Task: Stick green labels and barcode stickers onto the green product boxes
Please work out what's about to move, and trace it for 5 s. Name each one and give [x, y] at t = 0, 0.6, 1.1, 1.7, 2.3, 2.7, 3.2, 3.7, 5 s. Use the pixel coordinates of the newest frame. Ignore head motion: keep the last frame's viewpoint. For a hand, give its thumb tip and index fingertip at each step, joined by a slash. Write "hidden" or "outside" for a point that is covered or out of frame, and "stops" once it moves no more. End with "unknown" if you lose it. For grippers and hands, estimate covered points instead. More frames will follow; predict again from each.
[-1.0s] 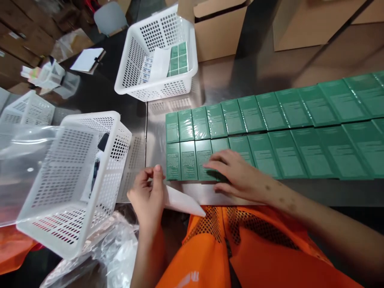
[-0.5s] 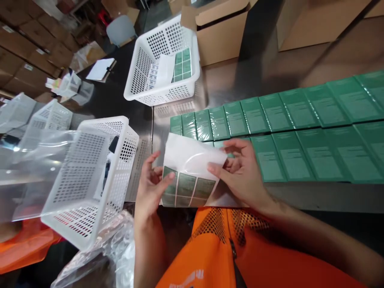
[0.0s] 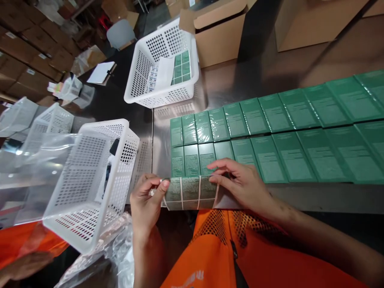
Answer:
sheet of green labels: [191, 194] [195, 191] [173, 229] [217, 241] [173, 226] [164, 218] [173, 226] [184, 229] [194, 231]
green label: [208, 189] [211, 188] [234, 172] [227, 169] [227, 172] [227, 172] [227, 172] [227, 172] hidden
green label: [190, 189] [193, 184] [206, 191] [222, 199] [164, 162] [151, 164] [161, 170] [160, 165] [180, 173]
left hand: [167, 180]/[164, 183] [165, 169]/[167, 175] [167, 156]/[190, 169] [226, 178]/[219, 191] [165, 172]/[158, 182] [158, 176]/[156, 185] [165, 177]/[163, 180] [176, 177]/[167, 175] [206, 188]/[196, 163]
right hand: [211, 175]/[207, 169] [220, 177]/[216, 179] [253, 163]/[252, 165] [224, 153]/[229, 155] [228, 189]/[220, 165] [237, 205]/[227, 198] [227, 185]/[222, 152] [227, 184]/[221, 155] [219, 147]/[230, 139]

